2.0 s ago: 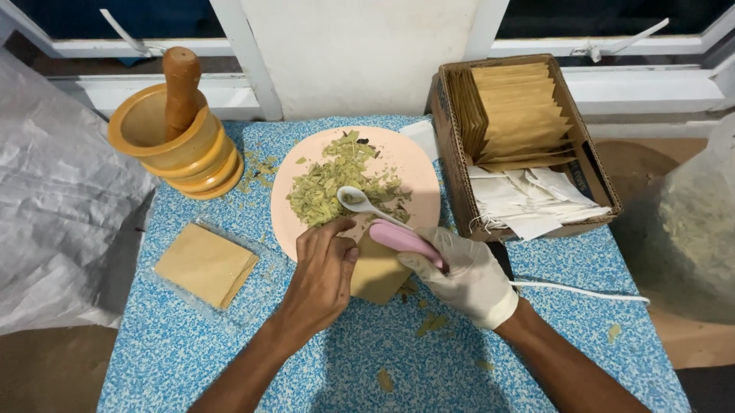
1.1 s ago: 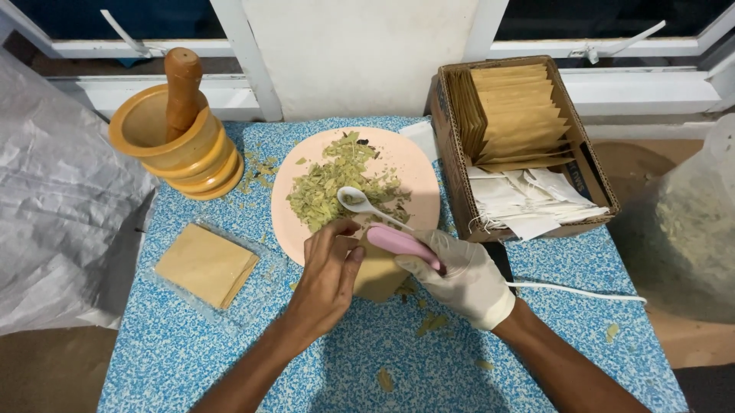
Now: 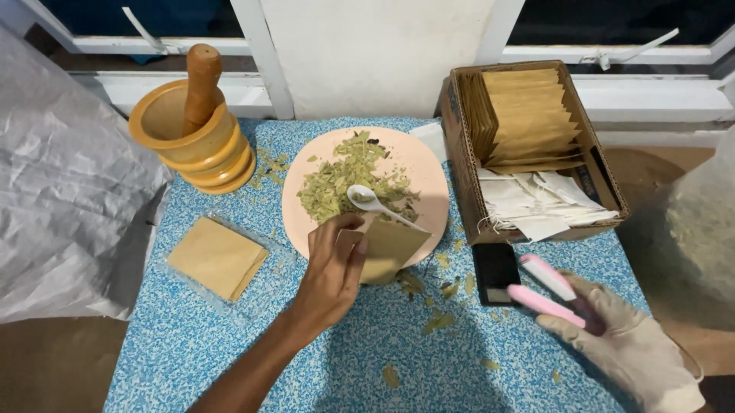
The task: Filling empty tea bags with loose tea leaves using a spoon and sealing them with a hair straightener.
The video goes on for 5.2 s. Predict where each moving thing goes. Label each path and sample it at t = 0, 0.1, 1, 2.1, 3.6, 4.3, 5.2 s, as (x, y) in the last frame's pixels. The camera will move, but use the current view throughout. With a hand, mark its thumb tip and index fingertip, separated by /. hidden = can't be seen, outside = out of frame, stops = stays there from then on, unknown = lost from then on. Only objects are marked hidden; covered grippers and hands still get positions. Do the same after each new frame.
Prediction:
pink hair straightener: (558, 299) (566, 299) (607, 303) stops
brown paper sachet: (389, 248) (388, 250) (404, 249) (535, 145) (551, 125) (529, 146) (525, 149)
left hand: (364, 245)/(367, 232) (361, 246)/(365, 234) (380, 243)/(384, 235) (524, 126)/(515, 133) (513, 145)/(495, 130) (502, 142)/(480, 116) (514, 156)/(513, 129)
right hand: (547, 324)/(539, 290) (553, 318)/(560, 279) (535, 305)/(552, 237) (540, 138)/(525, 118) (589, 127)/(592, 118) (565, 151)/(563, 136) (534, 161)/(529, 159)

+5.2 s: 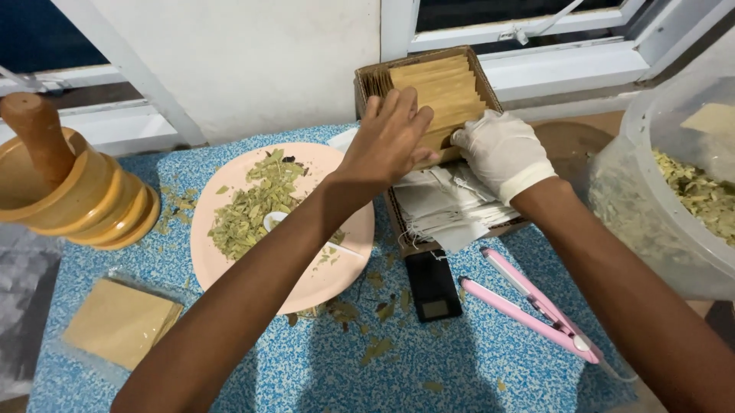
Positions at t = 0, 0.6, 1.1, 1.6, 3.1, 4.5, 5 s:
white tea bag: hidden hidden hidden hidden (452, 168) (329, 279) (324, 288)
left hand: (434, 155)/(426, 126) (436, 156)/(426, 131) (436, 157)/(425, 137) (437, 162)/(437, 139) (420, 168)/(425, 168) (317, 285)/(312, 282) (308, 282)/(310, 276)
right hand: (460, 153)/(456, 151) (443, 181)/(443, 173) (446, 192)/(441, 177) (444, 188)/(446, 180) (460, 181)/(447, 173) (315, 295)/(322, 288) (309, 300)/(313, 279)

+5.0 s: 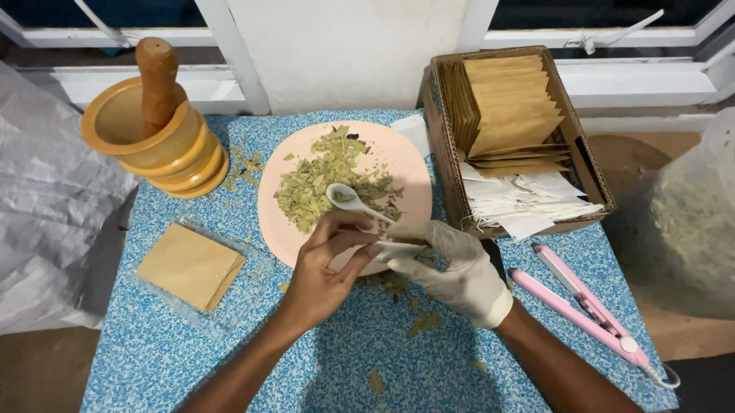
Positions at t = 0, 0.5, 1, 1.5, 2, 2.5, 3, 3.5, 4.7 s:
white tea bag: (393, 251) (389, 255) (395, 257) (392, 263) (392, 266) (390, 264) (392, 274) (396, 269) (394, 266)
left hand: (377, 244)/(377, 240) (380, 250)/(381, 246) (374, 246)/(382, 243) (371, 246)/(374, 228) (376, 252)/(380, 245) (374, 249)/(383, 243) (373, 254)/(385, 252) (359, 232)/(365, 220) (369, 245)/(371, 241)
right hand: (381, 259)/(385, 241) (396, 254)/(396, 246) (402, 255)/(402, 250) (396, 257)/(397, 251) (393, 255)/(393, 253) (391, 263)/(389, 252) (408, 257)/(405, 244) (390, 268)/(391, 247) (390, 257)/(396, 252)

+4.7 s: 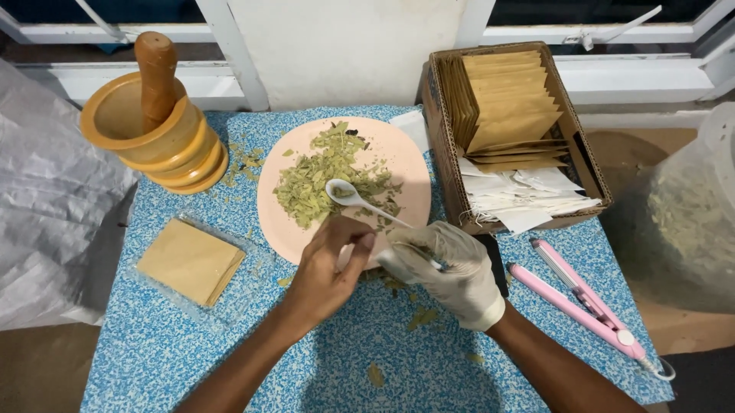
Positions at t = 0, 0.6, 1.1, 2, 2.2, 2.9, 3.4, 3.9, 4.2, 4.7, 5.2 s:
pink hair straightener: (579, 301) (579, 301) (579, 301) (579, 301) (579, 301) (579, 301) (579, 301) (567, 291) (564, 298) (488, 269) (419, 240)
white tea bag: (394, 262) (398, 268) (394, 270) (396, 264) (396, 265) (395, 264) (398, 242) (398, 240) (398, 245) (392, 246) (385, 243)
left hand: (369, 242)/(372, 237) (388, 261)/(384, 256) (388, 262)/(384, 256) (387, 261)/(383, 253) (387, 261)/(384, 253) (389, 256)/(386, 251) (377, 246)/(378, 240) (376, 247)/(381, 234) (375, 248)/(382, 235) (366, 245)/(371, 234) (362, 250)/(368, 239)
right hand: (391, 253)/(396, 248) (392, 249)/(395, 248) (396, 249)/(398, 243) (390, 245)/(394, 242) (389, 247)/(391, 242) (393, 244)/(396, 243) (460, 277)/(461, 230) (547, 319)/(585, 262) (560, 322)/(576, 275) (477, 302)/(485, 228) (413, 274)/(408, 200)

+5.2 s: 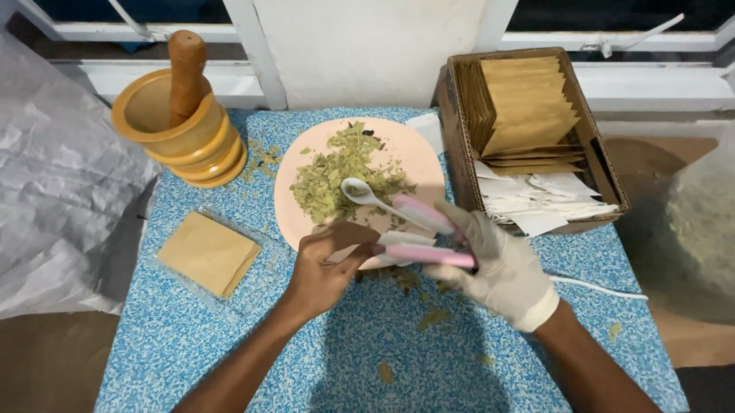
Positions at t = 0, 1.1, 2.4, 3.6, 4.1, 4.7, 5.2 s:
white tea bag: (399, 243) (397, 261) stops
right hand: (427, 273)/(424, 201) (423, 274)/(433, 234) (428, 267)/(432, 239) (426, 270)/(419, 236) (415, 270)/(424, 237) (421, 268)/(428, 241) (422, 269)/(429, 244)

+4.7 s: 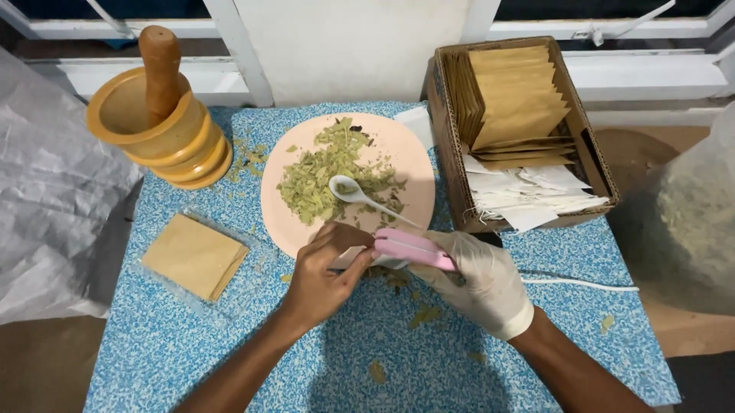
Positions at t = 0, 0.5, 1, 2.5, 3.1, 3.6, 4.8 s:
right hand: (409, 268)/(416, 240) (410, 270)/(417, 244) (404, 267)/(412, 239) (407, 269)/(416, 244) (405, 266)/(416, 245) (406, 267)/(418, 244) (393, 263)/(407, 239)

